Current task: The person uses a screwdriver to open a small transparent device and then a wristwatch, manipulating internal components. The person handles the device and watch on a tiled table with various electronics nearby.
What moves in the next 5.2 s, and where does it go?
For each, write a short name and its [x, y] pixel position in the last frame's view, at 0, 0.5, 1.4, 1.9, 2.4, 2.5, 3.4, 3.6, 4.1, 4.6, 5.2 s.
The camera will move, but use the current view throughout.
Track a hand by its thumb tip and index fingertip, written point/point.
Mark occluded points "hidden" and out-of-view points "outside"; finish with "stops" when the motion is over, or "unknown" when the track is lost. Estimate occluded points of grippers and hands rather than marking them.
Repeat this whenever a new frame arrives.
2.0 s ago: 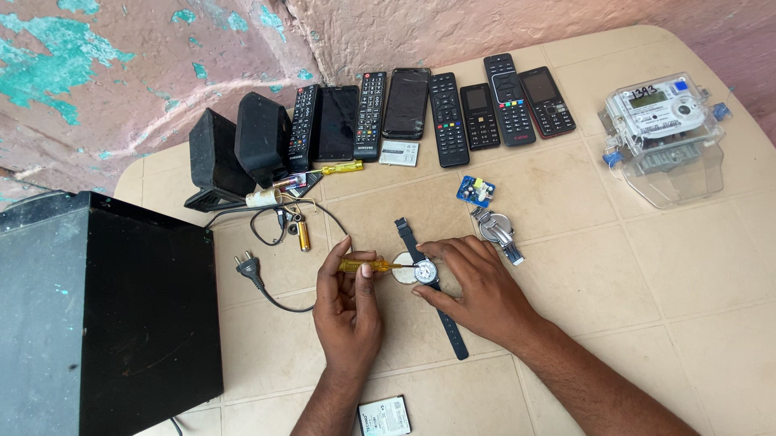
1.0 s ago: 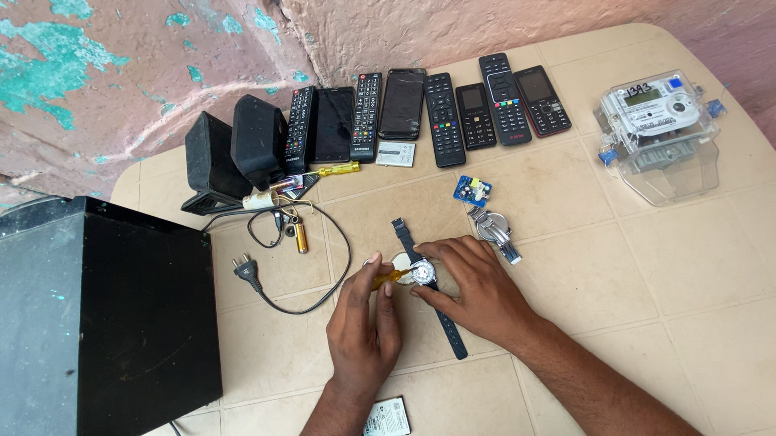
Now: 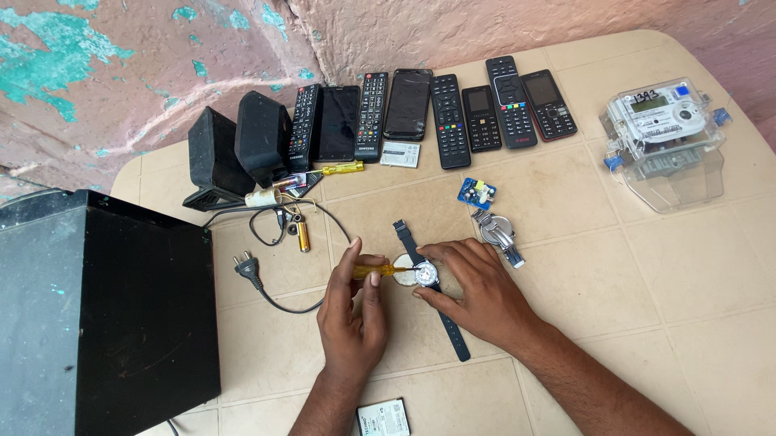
left hand: [373, 278]/[359, 241] [360, 267]/[344, 230] [372, 279]/[361, 243] [362, 270]/[343, 234] [355, 262]/[341, 231] [355, 262]/[341, 230] [371, 284]/[359, 255] [373, 286]/[363, 255] [379, 289]/[375, 260] [372, 287]/[361, 257] [370, 280]/[354, 246]

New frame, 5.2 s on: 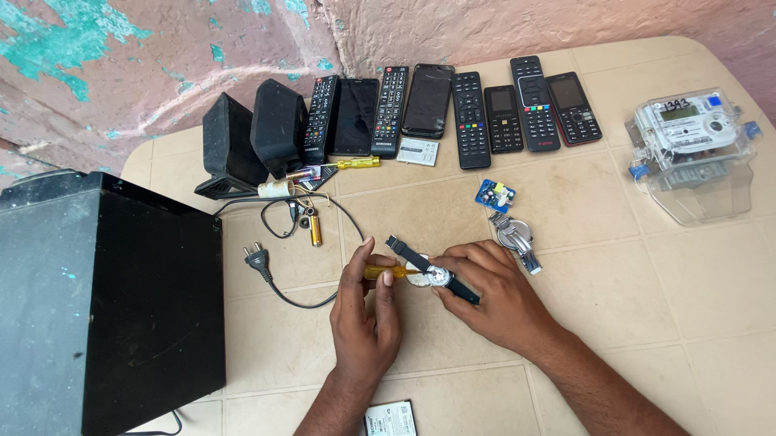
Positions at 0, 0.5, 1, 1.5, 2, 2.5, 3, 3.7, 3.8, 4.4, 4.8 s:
amber-yellow tester screwdriver: [394, 272] [385, 263] [408, 283] [394, 270] [389, 266] [402, 276] [389, 267] [390, 273] [389, 271] [386, 272] [392, 280]
left hand: [385, 278]/[371, 242] [371, 263]/[357, 232] [408, 293]/[395, 258] [378, 271]/[355, 236] [373, 264]/[355, 231] [390, 280]/[371, 243] [373, 263]/[352, 230] [376, 271]/[359, 240] [374, 271]/[360, 242] [373, 275]/[352, 245] [387, 291]/[364, 258]

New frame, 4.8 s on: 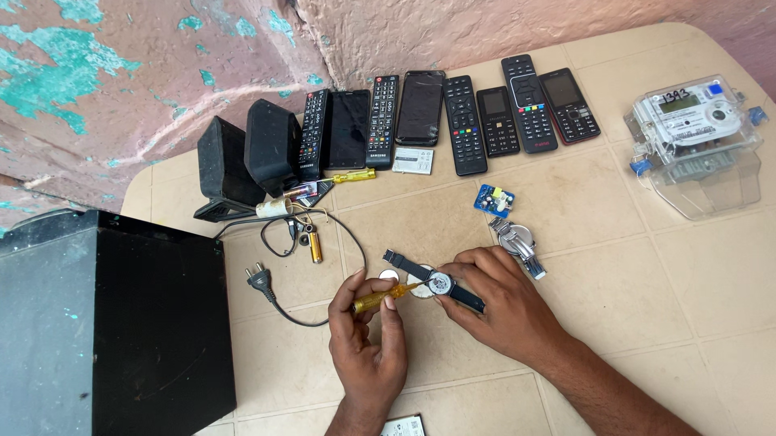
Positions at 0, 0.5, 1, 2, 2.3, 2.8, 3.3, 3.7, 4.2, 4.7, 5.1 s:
amber-yellow tester screwdriver: [392, 293] [395, 298] [406, 309] [391, 293] [382, 287] [380, 287] [407, 300] [382, 287] [385, 294] [385, 299] [381, 285]
left hand: [387, 304]/[363, 272] [393, 310]/[378, 282] [412, 323]/[401, 298] [385, 299]/[372, 276] [371, 286]/[365, 264] [371, 285]/[365, 263] [409, 316]/[400, 296] [371, 287]/[369, 270] [381, 297]/[373, 279] [400, 301]/[383, 288] [382, 284]/[369, 268]

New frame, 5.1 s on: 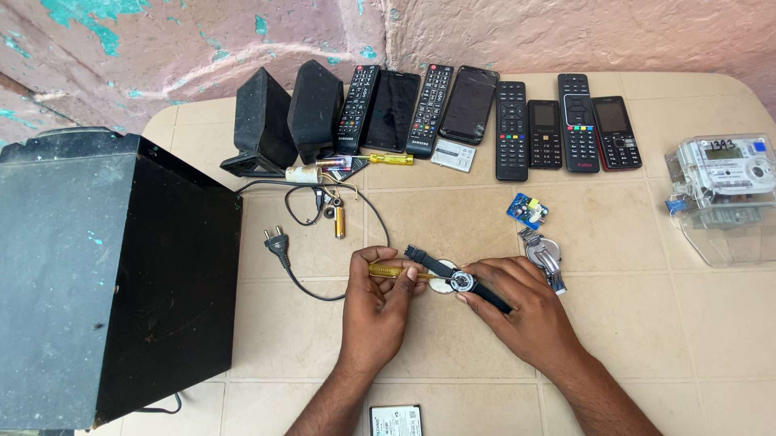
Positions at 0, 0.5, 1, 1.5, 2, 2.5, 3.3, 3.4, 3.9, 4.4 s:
black-strap wristwatch: [462, 281] [462, 281] [465, 274] [472, 275] stops
yellow-handled screwdriver: [382, 157] [382, 157] [382, 157] [392, 157] [375, 174] [411, 254] [417, 256] stops
left hand: [409, 272]/[397, 254] [405, 268]/[387, 241] [404, 266]/[365, 227] [392, 181]/[389, 152] [400, 183]/[387, 165] [414, 251]/[388, 223] [427, 260]/[405, 234] [431, 261]/[408, 238] [436, 267]/[413, 242] [435, 263]/[414, 234]
right hand: [464, 301]/[469, 272] [462, 303]/[469, 272] [466, 296]/[474, 271] [471, 294]/[479, 260] stops

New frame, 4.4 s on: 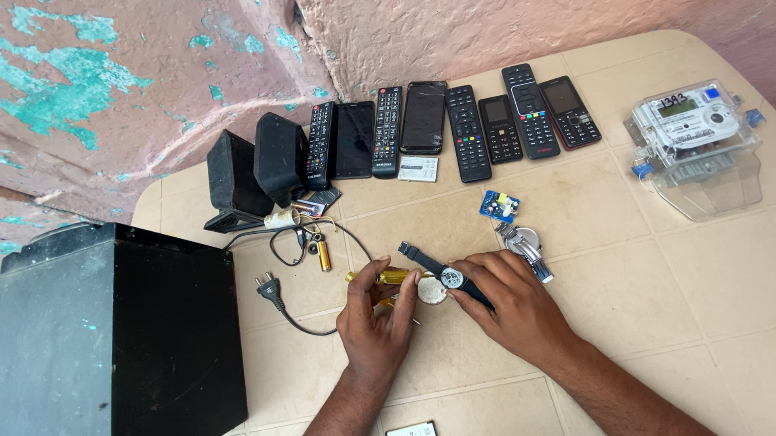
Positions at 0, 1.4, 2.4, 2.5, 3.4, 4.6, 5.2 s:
yellow-handled screwdriver: [405, 277] [411, 267] [402, 271] [404, 271] [410, 276] [427, 297] [411, 284]
left hand: [412, 280]/[384, 257] [406, 276]/[383, 236] [405, 277]/[373, 242] [407, 278]/[377, 244] [416, 282]/[394, 261] [442, 298]/[423, 285] [425, 283]/[408, 277]
right hand: [455, 301]/[457, 268] [453, 300]/[449, 269] [455, 295]/[455, 266] [456, 292]/[458, 264] [459, 291]/[464, 263] [460, 289]/[465, 258] [463, 285]/[465, 257]

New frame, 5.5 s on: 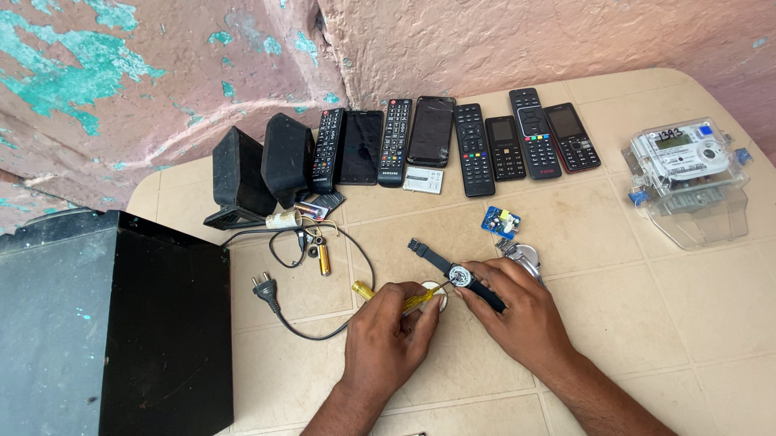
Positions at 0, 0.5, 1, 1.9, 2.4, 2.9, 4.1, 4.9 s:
yellow-handled screwdriver: [422, 298] [417, 294] [421, 298] [407, 290] [422, 302] [410, 289] [417, 294] [416, 295]
left hand: [437, 304]/[418, 293] [429, 300]/[413, 293] [432, 303]/[417, 296] [419, 286]/[414, 288] [437, 301]/[421, 298] [421, 286]/[416, 288] [429, 294]/[420, 292] [427, 293]/[418, 292]

